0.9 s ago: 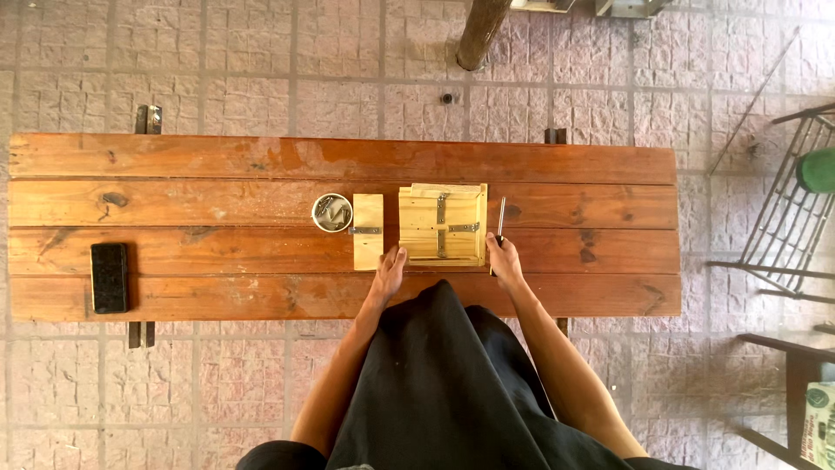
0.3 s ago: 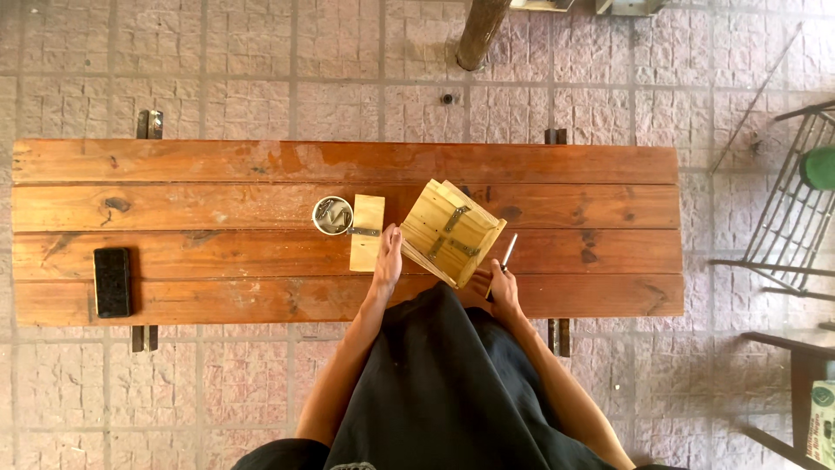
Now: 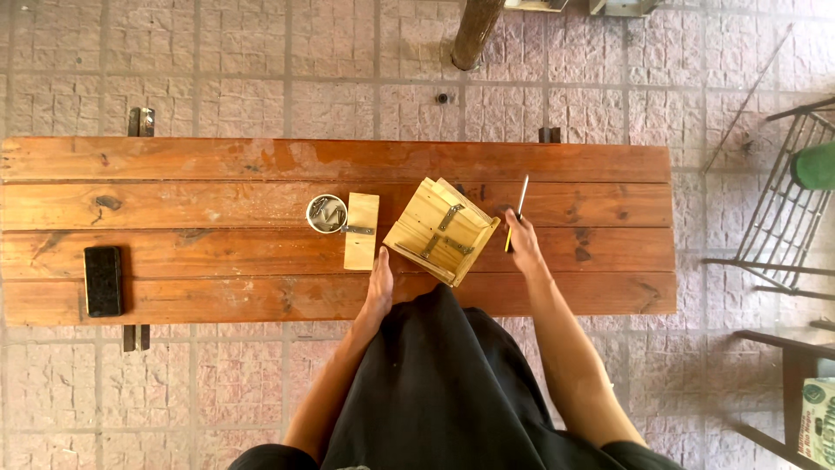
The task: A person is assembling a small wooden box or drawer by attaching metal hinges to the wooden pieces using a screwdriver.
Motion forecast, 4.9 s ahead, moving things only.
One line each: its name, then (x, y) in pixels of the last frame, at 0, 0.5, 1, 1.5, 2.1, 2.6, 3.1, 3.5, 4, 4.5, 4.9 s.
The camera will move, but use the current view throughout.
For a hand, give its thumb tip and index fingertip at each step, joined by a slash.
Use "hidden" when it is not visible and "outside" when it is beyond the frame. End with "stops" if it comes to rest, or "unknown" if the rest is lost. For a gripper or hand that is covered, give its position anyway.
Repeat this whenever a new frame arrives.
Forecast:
small wooden panel with metal bracket: (361, 231) (361, 231) (361, 231) (361, 231) (360, 229) (360, 229) (360, 228) (368, 216) (428, 210) (436, 179) (426, 179)
black and yellow screwdriver: (517, 217) (498, 234) (489, 240) (483, 231) (484, 244) (480, 247) stops
left hand: (389, 243)/(386, 249) (396, 216)/(390, 220) (412, 232)/(395, 217) (407, 230)/(391, 211) (379, 252)/(378, 243) (366, 261)/(349, 256) (377, 258)/(357, 249) (385, 251)/(369, 244) (443, 257)/(418, 238) (392, 222)/(396, 224) (383, 226)/(385, 228)
right hand: (508, 210)/(505, 226) (474, 226)/(475, 241) (468, 236)/(470, 250) (470, 232)/(468, 224) (478, 249)/(486, 244) (474, 257)/(488, 247) (495, 234)/(501, 232) (408, 232)/(415, 220) (421, 212)/(433, 219) (443, 189)/(441, 179) (432, 186)/(428, 178)

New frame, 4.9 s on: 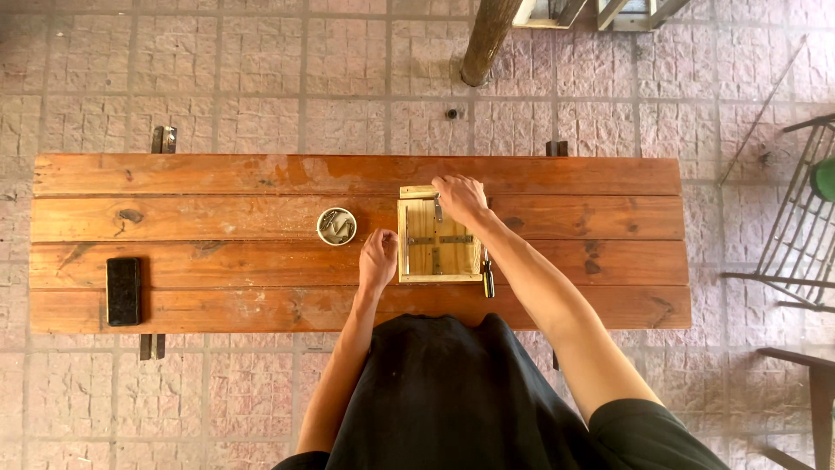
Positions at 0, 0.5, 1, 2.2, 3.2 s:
left hand: (395, 238)/(397, 239) (396, 240)/(397, 240) (401, 241)/(398, 236) (401, 202)/(413, 195) (398, 200)/(412, 196)
right hand: (444, 198)/(440, 191) (441, 210)/(437, 202) (440, 212)/(437, 203) (452, 259)/(436, 235) (451, 261)/(435, 234)

